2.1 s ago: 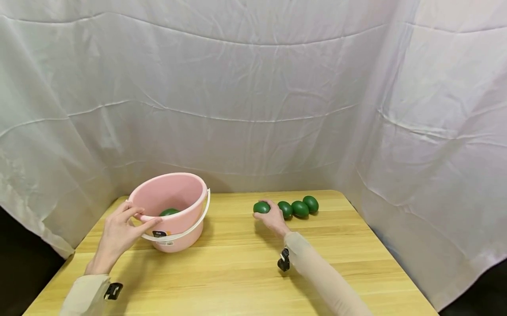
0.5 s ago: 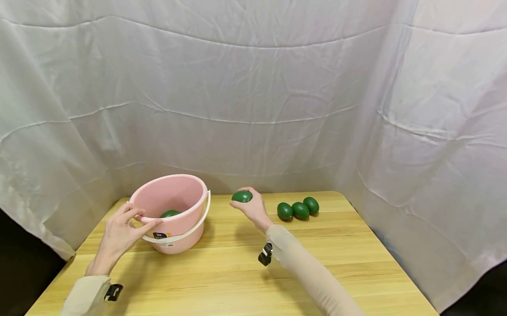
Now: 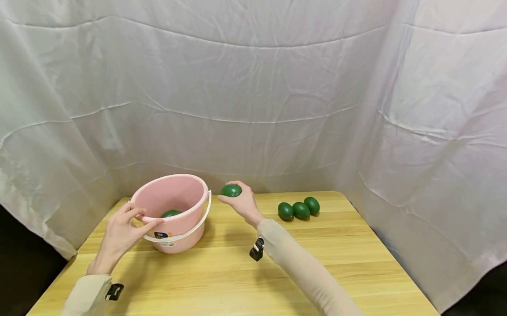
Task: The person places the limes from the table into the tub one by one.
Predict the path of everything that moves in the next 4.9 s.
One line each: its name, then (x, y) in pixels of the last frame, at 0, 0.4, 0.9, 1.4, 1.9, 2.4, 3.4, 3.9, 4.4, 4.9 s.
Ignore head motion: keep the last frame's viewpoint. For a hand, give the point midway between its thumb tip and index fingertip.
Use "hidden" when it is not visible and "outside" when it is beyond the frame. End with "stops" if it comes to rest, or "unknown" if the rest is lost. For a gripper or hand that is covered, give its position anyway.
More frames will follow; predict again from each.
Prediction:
green lime: (231, 190) (217, 187) (205, 187) (196, 186) (188, 185) (183, 186) (182, 188) hidden hidden hidden
right hand: (223, 191) (209, 189) (197, 187) (191, 187) (182, 186) (177, 186) (176, 187) (180, 187) (200, 186) (225, 190)

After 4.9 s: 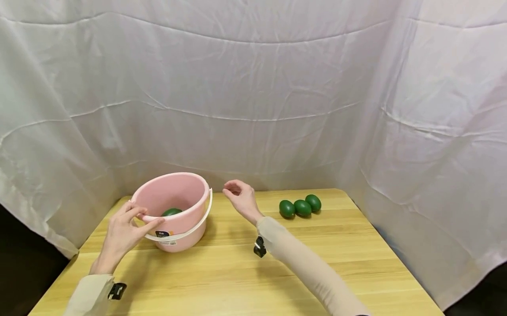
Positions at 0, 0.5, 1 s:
right hand: (225, 188) (244, 196) (261, 197)

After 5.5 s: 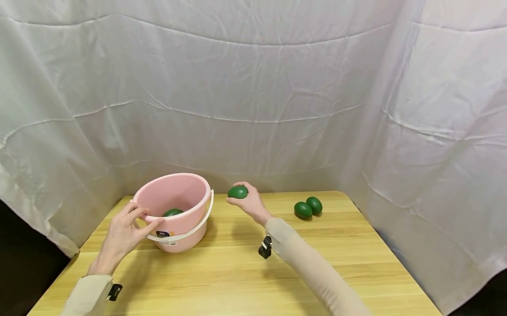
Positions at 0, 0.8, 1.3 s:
green lime: (238, 192) (215, 184) (202, 179)
right hand: (231, 193) (208, 184) (194, 180)

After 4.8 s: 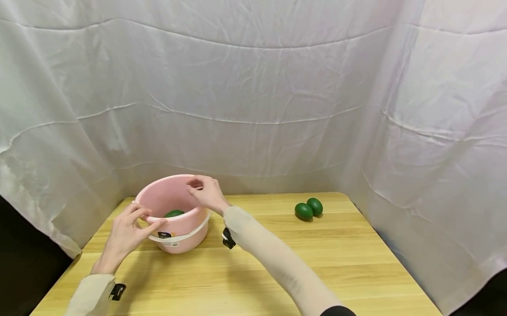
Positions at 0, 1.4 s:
right hand: (188, 185) (246, 202)

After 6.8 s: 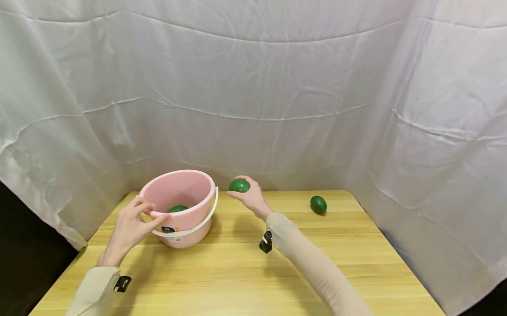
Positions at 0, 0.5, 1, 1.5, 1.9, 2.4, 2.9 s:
green lime: (239, 186) (231, 182) (217, 176) (209, 176) (205, 176) (203, 177) (197, 178)
right hand: (232, 186) (223, 181) (209, 177) (202, 176) (198, 177) (197, 177) (193, 177)

